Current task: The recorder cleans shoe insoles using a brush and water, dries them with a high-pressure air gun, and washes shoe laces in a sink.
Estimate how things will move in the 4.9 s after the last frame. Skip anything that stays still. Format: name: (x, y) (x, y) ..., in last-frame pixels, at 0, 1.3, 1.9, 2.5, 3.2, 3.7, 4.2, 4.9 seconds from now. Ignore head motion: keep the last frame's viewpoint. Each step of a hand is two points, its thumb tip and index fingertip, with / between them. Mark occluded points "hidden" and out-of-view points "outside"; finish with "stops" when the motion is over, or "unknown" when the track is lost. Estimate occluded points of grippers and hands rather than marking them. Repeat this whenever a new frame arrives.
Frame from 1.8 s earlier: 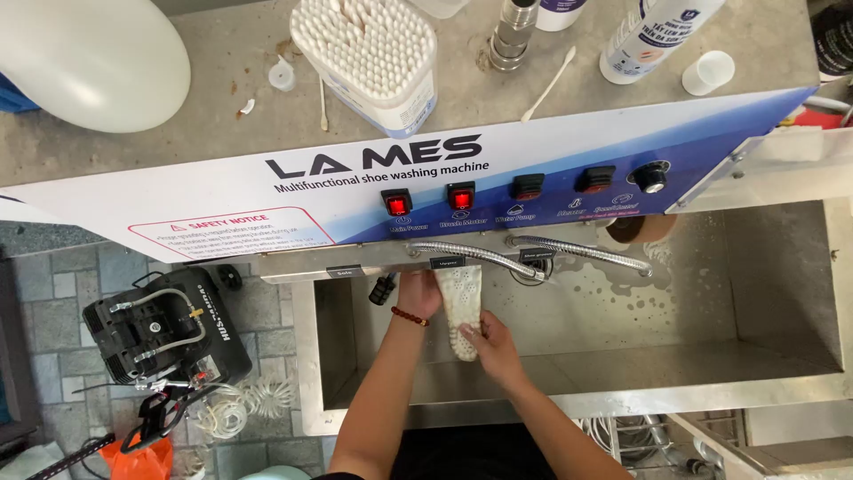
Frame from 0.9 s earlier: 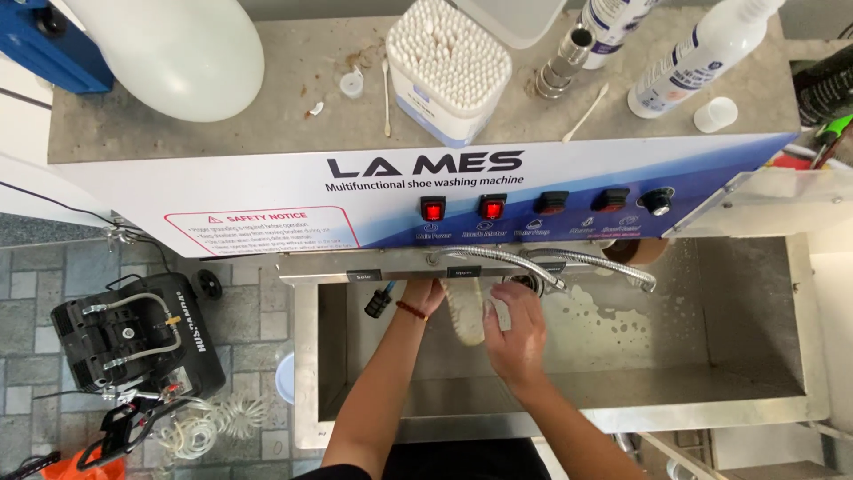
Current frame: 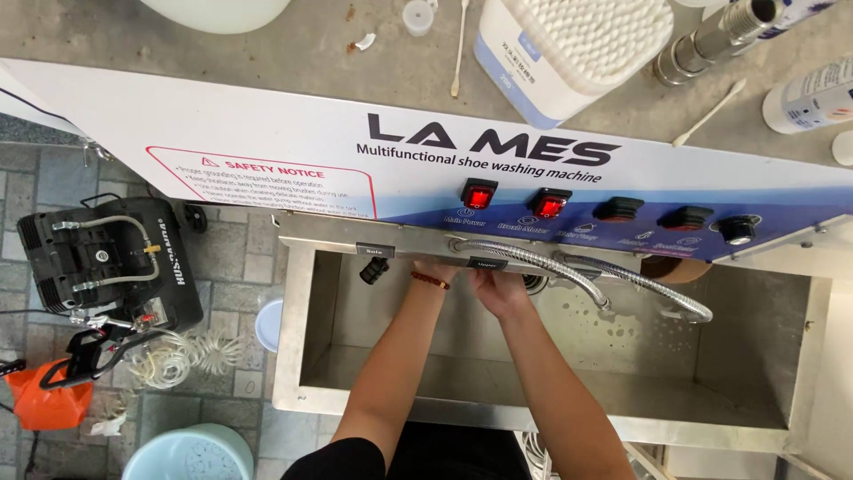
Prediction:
beige shoe insole: hidden hidden hidden (463, 295) hidden hidden (486, 291) (493, 291)
left hand: (414, 223)/(442, 205) (412, 300)/(412, 294) (425, 301)/(418, 291) (449, 247)/(468, 253) (448, 222)/(465, 217) (435, 219)/(458, 209) (469, 261)/(464, 242) (485, 246)/(487, 239)
right hand: (488, 248)/(477, 245) (461, 262)/(469, 252) (456, 278)/(467, 262) (458, 299)/(468, 298) (493, 262)/(487, 267) (471, 261)/(472, 247) (498, 321)/(489, 312) (495, 340)/(481, 331)

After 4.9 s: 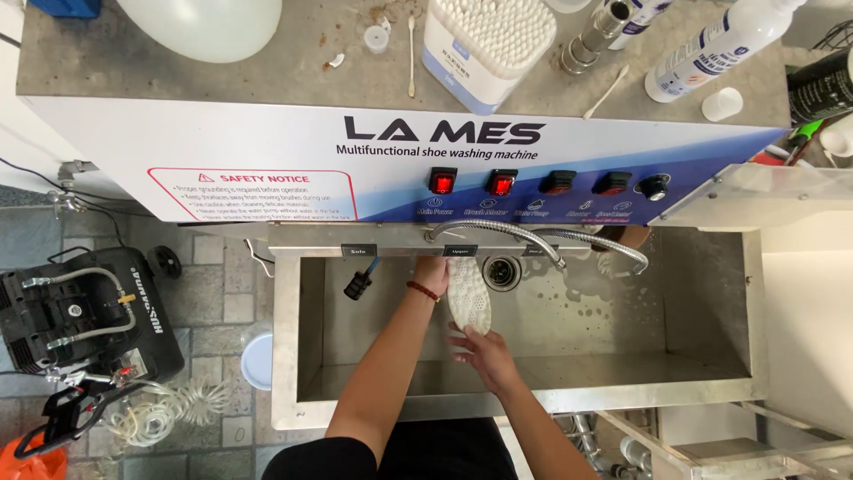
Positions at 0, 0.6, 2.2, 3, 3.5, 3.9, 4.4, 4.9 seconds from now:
beige shoe insole: (468, 293) (436, 284) (563, 357) outside outside outside outside outside
left hand: (451, 245)/(452, 239) (444, 283)/(448, 259) outside outside outside outside outside outside
right hand: (469, 327)/(456, 321) (470, 316)/(481, 298) outside outside outside outside outside outside

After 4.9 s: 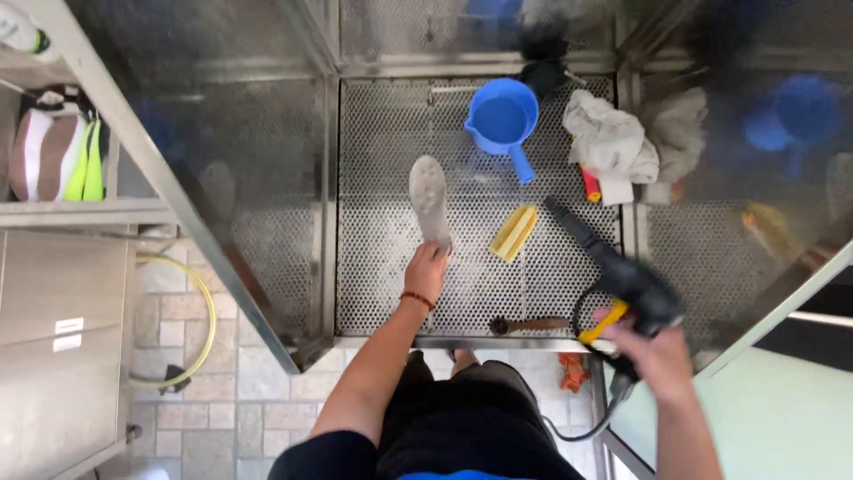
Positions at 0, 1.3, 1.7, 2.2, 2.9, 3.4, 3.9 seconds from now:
beige shoe insole: (429, 200) (432, 203) (429, 198) (431, 204) (429, 201) (430, 212) (408, 201)
black spray gun with yellow trigger: (624, 277) (500, 307) (488, 302) (490, 316) (516, 353) (511, 390) (536, 349)
left hand: (440, 263)/(447, 249) (445, 279)/(444, 251) (445, 281)/(444, 250) (440, 286)/(443, 253) (440, 281)/(443, 251) (425, 192)/(419, 153) (389, 208)/(365, 204)
right hand: (603, 326)/(606, 307) (501, 347)/(522, 353) (490, 340)/(511, 345) (493, 352)/(514, 353) (511, 393)/(531, 394) (511, 428)/(526, 424) (534, 390)/(548, 380)

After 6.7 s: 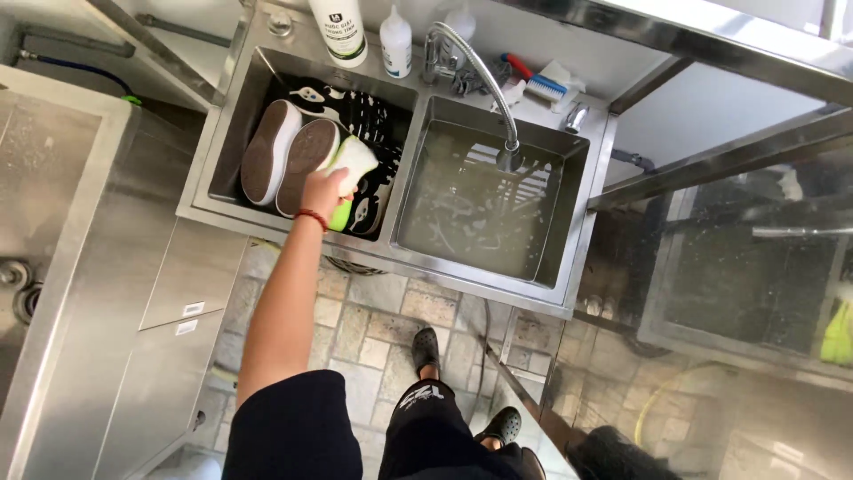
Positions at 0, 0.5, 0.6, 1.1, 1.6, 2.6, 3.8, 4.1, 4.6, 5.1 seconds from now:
beige shoe insole: (349, 163) (338, 142) (332, 130) outside (667, 378) (656, 371) (651, 374) stops
black spray gun with yellow trigger: hidden hidden outside outside outside outside (740, 477) outside outside outside
left hand: (345, 170)/(350, 179) (322, 181)/(318, 167) (330, 191)/(324, 172) outside (659, 440)/(658, 422) (669, 464)/(667, 419) (658, 471)/(668, 422) (660, 473)/(670, 424) (661, 475)/(670, 427) (659, 467)/(662, 426)

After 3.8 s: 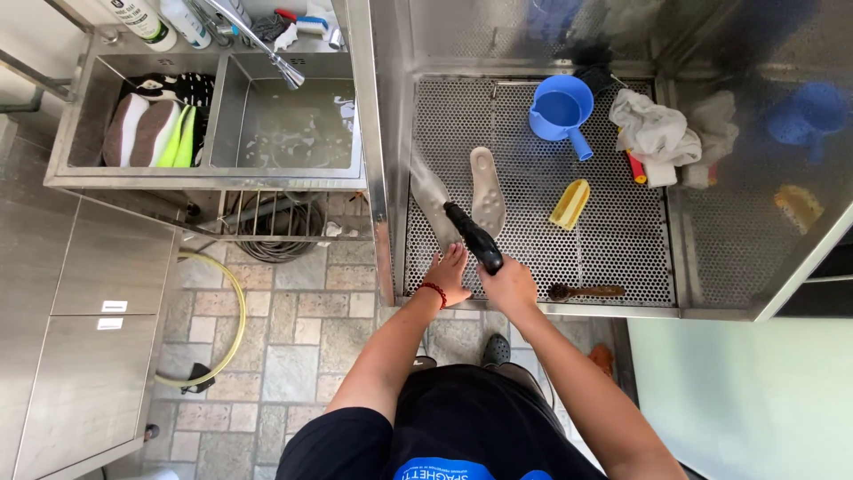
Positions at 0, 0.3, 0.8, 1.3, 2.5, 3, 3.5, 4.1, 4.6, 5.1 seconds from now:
beige shoe insole: (433, 207) (434, 204) (436, 207) (437, 211) (435, 212) (452, 221) (447, 220) stops
black spray gun with yellow trigger: (475, 239) (481, 243) (501, 297) (513, 297) (557, 337) (559, 316) (508, 272) (501, 253) (492, 255) (491, 264)
left hand: (468, 291)/(466, 247) (469, 291)/(466, 247) (470, 292)/(467, 250) (472, 290)/(465, 253) (429, 219)/(448, 203) (467, 227)/(433, 210) (460, 263)/(451, 238) (459, 268)/(455, 238) stops
right hand: (477, 268)/(490, 269) (488, 274)/(503, 276) (520, 333)/(531, 326) (527, 330)/(540, 330) (565, 368)/(576, 363) (565, 352)/(574, 348) (511, 303)/(528, 306) (503, 285)/(517, 290) (500, 281)/(513, 283) (499, 292)/(512, 294)

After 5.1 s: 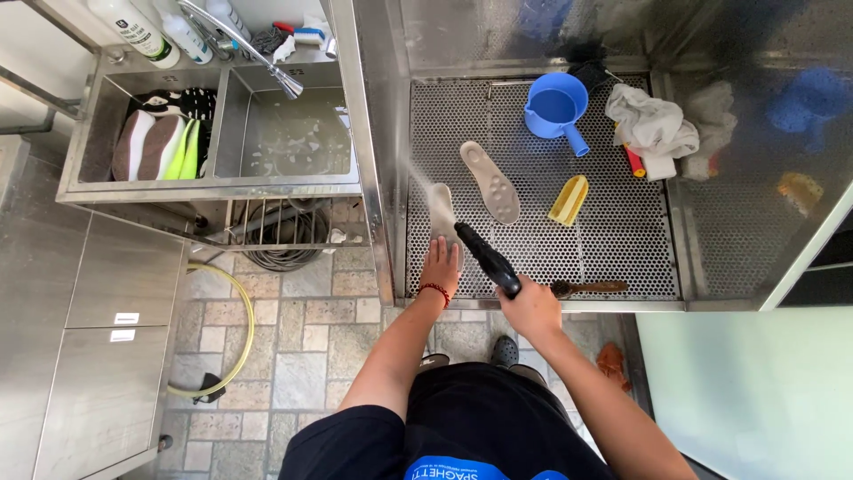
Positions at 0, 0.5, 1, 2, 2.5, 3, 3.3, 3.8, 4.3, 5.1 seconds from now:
black spray gun with yellow trigger: (489, 261) (494, 288) (472, 241) (496, 262) (520, 293) (528, 302) (519, 300) (498, 253) (532, 305) (550, 329)
left hand: (459, 271)/(455, 243) (460, 271)/(457, 246) (459, 270)/(458, 245) (460, 272)/(459, 250) (454, 287)/(458, 273) (458, 290)/(458, 275) (459, 292)/(458, 275) (459, 294)/(458, 277) (441, 261)/(431, 250) (453, 244)/(432, 220)
right hand: (498, 288)/(512, 290) (508, 321)/(522, 319) (500, 264)/(507, 259) (522, 287)/(531, 281) (547, 325)/(553, 319) (559, 335)/(565, 326) (550, 327)/(557, 322) (523, 286)/(529, 278) (547, 340)/(558, 336) (556, 364)/(569, 361)

